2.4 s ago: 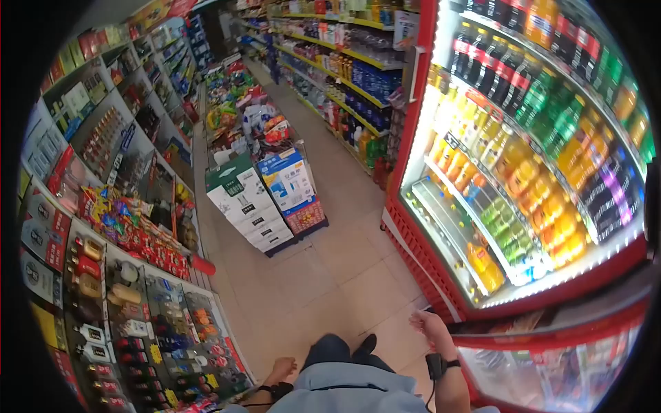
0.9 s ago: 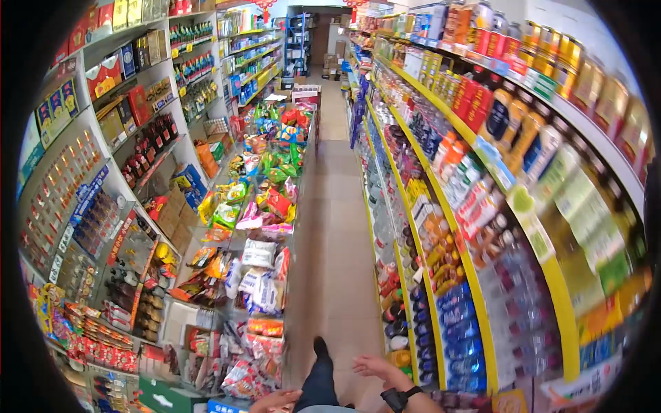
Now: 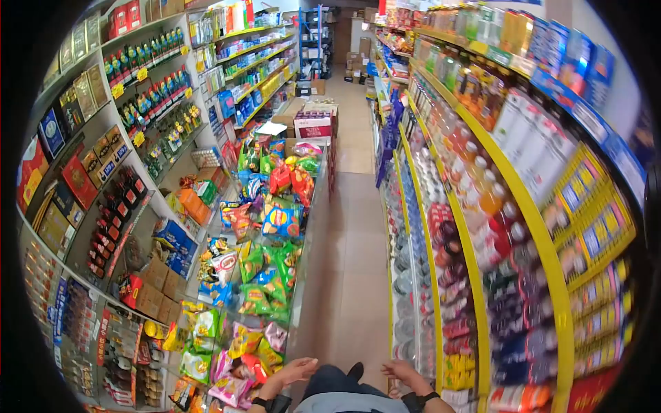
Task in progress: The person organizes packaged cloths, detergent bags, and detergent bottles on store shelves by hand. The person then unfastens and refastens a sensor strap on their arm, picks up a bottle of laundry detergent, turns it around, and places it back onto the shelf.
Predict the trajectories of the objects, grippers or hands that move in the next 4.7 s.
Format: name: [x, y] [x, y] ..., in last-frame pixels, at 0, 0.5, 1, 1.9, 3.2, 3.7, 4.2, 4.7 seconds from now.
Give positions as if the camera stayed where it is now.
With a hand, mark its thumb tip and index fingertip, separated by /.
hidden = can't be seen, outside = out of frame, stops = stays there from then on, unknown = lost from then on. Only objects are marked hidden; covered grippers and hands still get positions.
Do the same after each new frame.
left hand: [315, 360]/[318, 363] [333, 221]/[334, 234] [347, 152]/[349, 161] [351, 94]/[354, 102] [331, 77]/[333, 79] [314, 88]/[317, 88] [303, 99]/[304, 99] [282, 103]/[284, 105]
right hand: [384, 363]/[381, 366] [395, 267]/[394, 273] [385, 181]/[382, 186] [370, 108]/[369, 111] [366, 78]/[365, 79] [331, 72]/[330, 73] [303, 75]/[304, 77] [285, 90]/[286, 92]

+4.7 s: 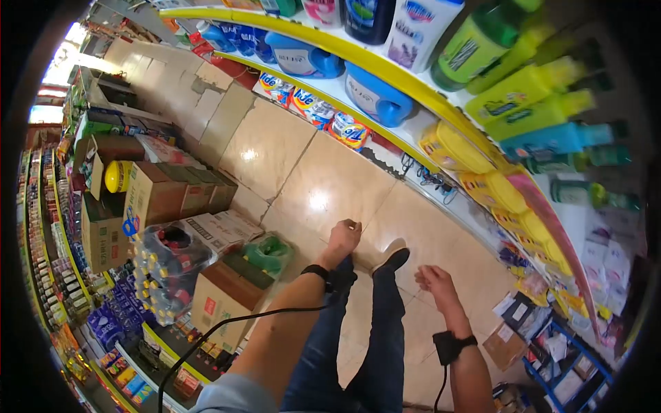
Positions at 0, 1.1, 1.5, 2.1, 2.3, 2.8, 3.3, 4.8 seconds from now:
purple folded umbrella in plastic sleeve: hidden [408, 131] [408, 131] [408, 131] [411, 124] [415, 117] [416, 147] [433, 148]
bunch of dark folded umbrellas: [432, 180] [432, 180] [432, 180] [432, 180] [437, 153] [436, 160] [434, 167] [436, 179]
left hand: [359, 221]/[354, 227] [380, 132]/[379, 136] [386, 134]/[381, 132] [397, 131]/[390, 120] [407, 135]/[399, 123] [425, 127]/[418, 119] [418, 141]/[422, 136] [441, 143]/[440, 130]
right hand: [424, 267]/[419, 271] [391, 157]/[403, 148] [391, 157]/[404, 148] [392, 160]/[402, 150] [412, 157]/[420, 150] [432, 151]/[440, 139] [432, 151]/[440, 139] [441, 149]/[449, 140]

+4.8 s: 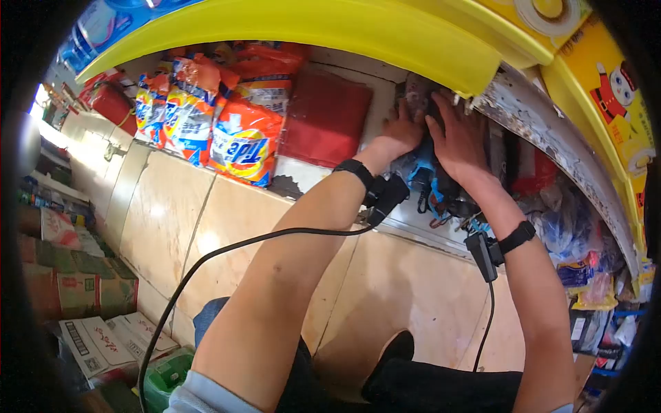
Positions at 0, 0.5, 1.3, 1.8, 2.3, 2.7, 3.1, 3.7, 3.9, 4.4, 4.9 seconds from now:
red cloth in clear plastic wrap: [324, 119] [329, 116] [347, 110] [274, 156] [314, 184] [298, 231] [268, 305] [286, 285] [346, 267] [394, 216] [416, 190]
red cloth in clear plastic wrap: hidden hidden hidden hidden [276, 236] [266, 252] [221, 264] [251, 245] [267, 244] [251, 228] [251, 220]
left hand: [423, 121]/[411, 104] [326, 117]/[302, 101] [339, 102]/[331, 79] [251, 142]/[264, 120] [250, 138]/[281, 128] [239, 173]/[287, 146] [223, 261]/[260, 210] [281, 249]/[283, 216] [258, 250]/[264, 217] [211, 240]/[229, 204] [210, 243]/[227, 204]
right hand: [429, 120]/[438, 96] [386, 126]/[394, 119] [381, 125]/[390, 119] [333, 127]/[329, 130] [373, 119]/[348, 120] [371, 123]/[335, 134] [362, 157]/[328, 167] [312, 304]/[311, 202] [382, 236]/[356, 193] [455, 192]/[426, 165] [473, 143]/[456, 135]

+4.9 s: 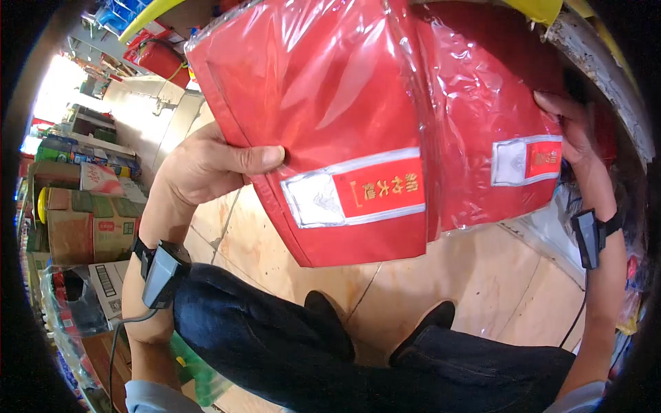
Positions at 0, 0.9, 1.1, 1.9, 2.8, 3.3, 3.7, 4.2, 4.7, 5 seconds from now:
red cloth in clear plastic wrap: [494, 124] [488, 116] [496, 128] [492, 134] [357, 133] [361, 160] [409, 91] [432, 57] [436, 59] [418, 45]
red cloth in clear plastic wrap: [320, 134] [338, 119] [345, 122] [332, 119] [319, 172] [294, 194] hidden hidden hidden hidden
left hand: [272, 152]/[294, 119] [286, 106]/[313, 98] [277, 97]/[310, 95] [276, 75]/[305, 79] [341, 92]/[356, 97] [315, 109]/[333, 119] [323, 101]/[323, 120] [306, 101]/[307, 118] stops
right hand: [542, 98]/[525, 90] [522, 109]/[496, 93] [530, 119]/[501, 103] [536, 130]/[506, 108] [376, 165]/[361, 130] [390, 158]/[373, 153] [432, 99]/[423, 88] [449, 48]/[465, 34] [461, 51]/[474, 25] [454, 50]/[453, 36]

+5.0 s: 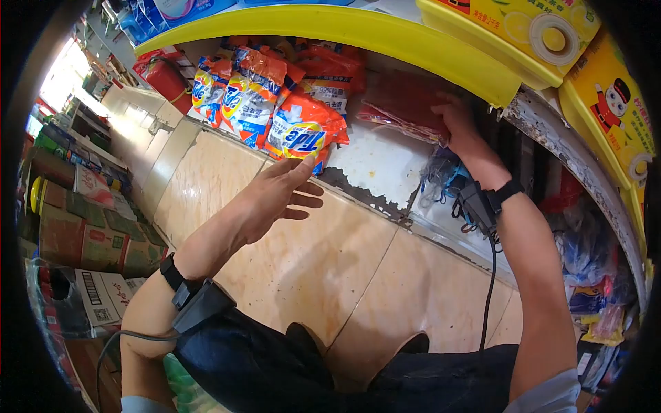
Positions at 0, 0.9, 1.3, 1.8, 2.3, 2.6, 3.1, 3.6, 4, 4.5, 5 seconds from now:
red cloth in clear plastic wrap: [403, 105] [403, 124] [419, 118] [403, 123] [387, 103] stops
orange Tide detergent bag: [305, 131] [305, 131] [305, 131] [305, 131] [296, 136] [302, 138] [293, 147] [307, 147] [310, 140] stops
orange Tide detergent bag: [330, 86] [330, 86] [330, 86] [330, 86] [330, 86] [330, 86] [330, 86] [316, 97] [317, 102] [307, 100] [302, 94]
left hand: [310, 156]/[305, 165] [389, 154]/[392, 129] [397, 183]/[390, 146] [302, 147]/[294, 153] [273, 123]/[270, 124] [293, 101]/[262, 102] [292, 97]/[245, 99] [286, 106]/[254, 92] [279, 102]/[252, 98] [289, 93]/[254, 99] [290, 97]/[254, 96]
right hand: [434, 108]/[435, 94] [417, 104]/[398, 124] [434, 115]/[440, 106] [410, 104]/[431, 85] [324, 116]/[335, 110] [316, 122]/[329, 120] [293, 128]/[298, 122] [332, 98]/[339, 101] [325, 124]/[335, 115] [322, 126]/[320, 117] [316, 77]/[320, 52]

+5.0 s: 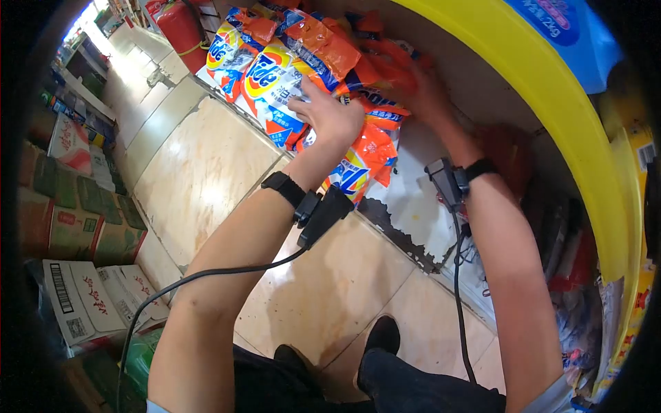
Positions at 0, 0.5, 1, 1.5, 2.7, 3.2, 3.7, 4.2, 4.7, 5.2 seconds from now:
orange Tide detergent bag: [359, 160] [350, 150] [353, 142] [353, 140] [349, 142] [351, 142] [360, 143] [361, 145] [361, 145] [373, 157]
orange Tide detergent bag: [382, 114] [382, 114] [382, 114] [382, 114] [382, 114] [382, 114] [382, 114] [382, 114] [396, 125] [413, 131]
orange Tide detergent bag: [390, 70] [399, 72] [406, 78] [406, 82] [412, 82] [413, 85] [423, 93] [424, 93] [413, 87] [414, 86]
left hand: [353, 100]/[302, 82] [366, 197]/[309, 143] [370, 179]/[321, 134] [368, 181]/[321, 135] [364, 183]/[320, 135] [364, 184]/[323, 133] [376, 189]/[351, 132] [376, 182]/[348, 133] [395, 170]/[339, 110] [411, 180]/[354, 121]
right hand: [390, 85]/[405, 56] [390, 107]/[402, 86] [424, 60]/[436, 52] [400, 74]/[409, 47] [418, 75]/[421, 68] [425, 89]/[430, 74] [436, 89]/[442, 74] [434, 77]/[445, 64] [398, 100]/[404, 57] [409, 94]/[418, 64]

